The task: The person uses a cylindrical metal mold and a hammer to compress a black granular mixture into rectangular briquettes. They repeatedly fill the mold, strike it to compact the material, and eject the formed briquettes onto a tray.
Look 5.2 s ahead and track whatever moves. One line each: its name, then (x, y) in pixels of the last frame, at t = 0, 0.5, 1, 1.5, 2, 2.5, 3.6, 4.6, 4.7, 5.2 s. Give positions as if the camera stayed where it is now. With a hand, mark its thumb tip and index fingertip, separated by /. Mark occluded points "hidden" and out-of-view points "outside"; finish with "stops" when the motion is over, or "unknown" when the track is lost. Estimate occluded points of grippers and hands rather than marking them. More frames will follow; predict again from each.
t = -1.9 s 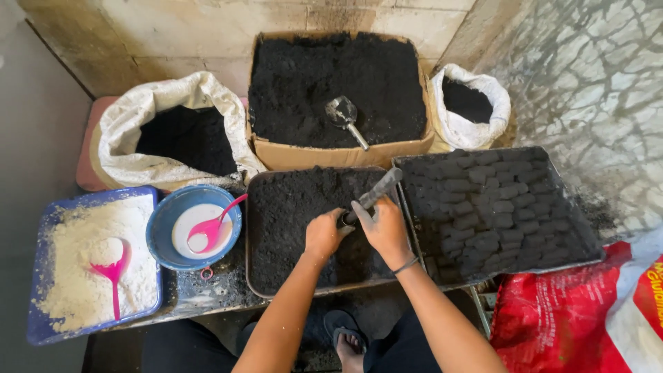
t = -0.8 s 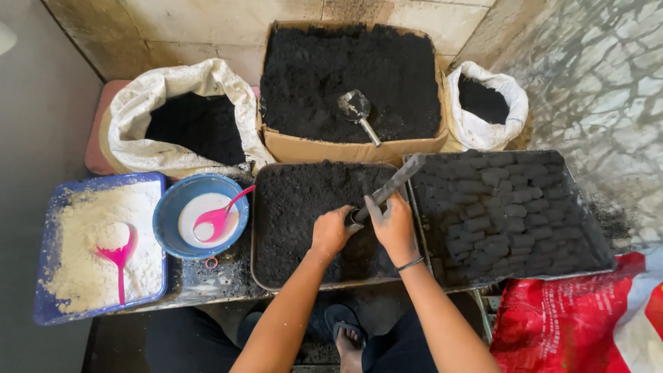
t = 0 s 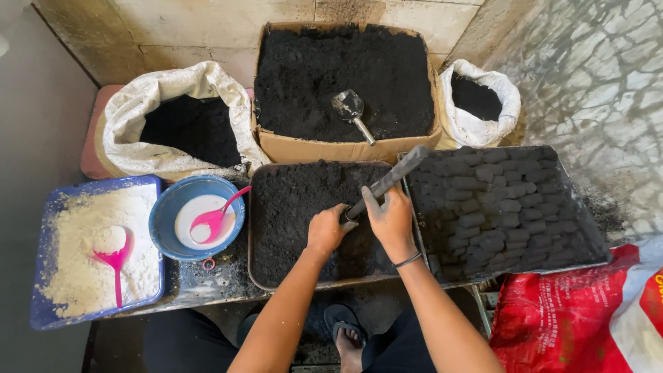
metal hammer: (387, 181) (376, 189) (378, 189) (392, 186) (376, 196) (382, 192) stops
right hand: (368, 188)/(372, 192) (356, 199)/(363, 204) (356, 202)/(365, 204) (370, 194)/(376, 193) (354, 204)/(363, 205) (360, 201)/(368, 201) (359, 202)/(366, 205) stops

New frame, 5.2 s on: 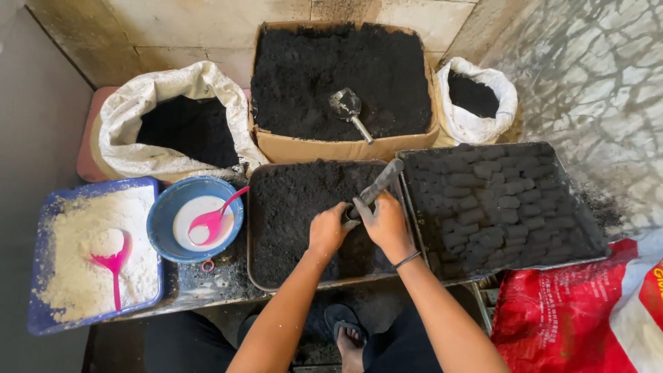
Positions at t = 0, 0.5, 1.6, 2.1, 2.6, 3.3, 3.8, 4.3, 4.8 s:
metal hammer: (377, 186) (385, 180) (390, 186) (387, 190) (390, 189) (395, 200) (394, 198) (401, 199) (381, 204)
right hand: (355, 203)/(363, 203) (361, 194)/(368, 193) (367, 198)/(372, 202) (365, 197)/(371, 200) (364, 199)/(371, 202) (370, 206)/(372, 204) (370, 203)/(374, 203) (375, 205)/(380, 205) (362, 209)/(364, 208)

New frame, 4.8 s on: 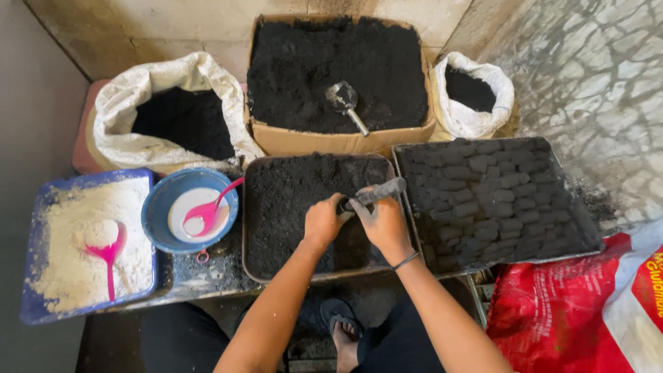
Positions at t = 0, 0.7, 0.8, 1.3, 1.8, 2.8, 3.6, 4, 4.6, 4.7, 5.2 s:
metal hammer: (375, 194) (381, 174) (377, 169) (371, 173) (368, 174) (373, 175) (384, 182) (376, 185) (387, 185) (381, 181) (372, 174)
right hand: (356, 199)/(358, 198) (359, 184)/(366, 185) (358, 181)/(366, 184) (352, 187)/(360, 191) (350, 187)/(358, 193) (351, 186)/(358, 189) (360, 185)/(367, 189) (352, 192)/(357, 193) (365, 186)/(367, 191) (358, 187)/(364, 189) (350, 185)/(356, 187)

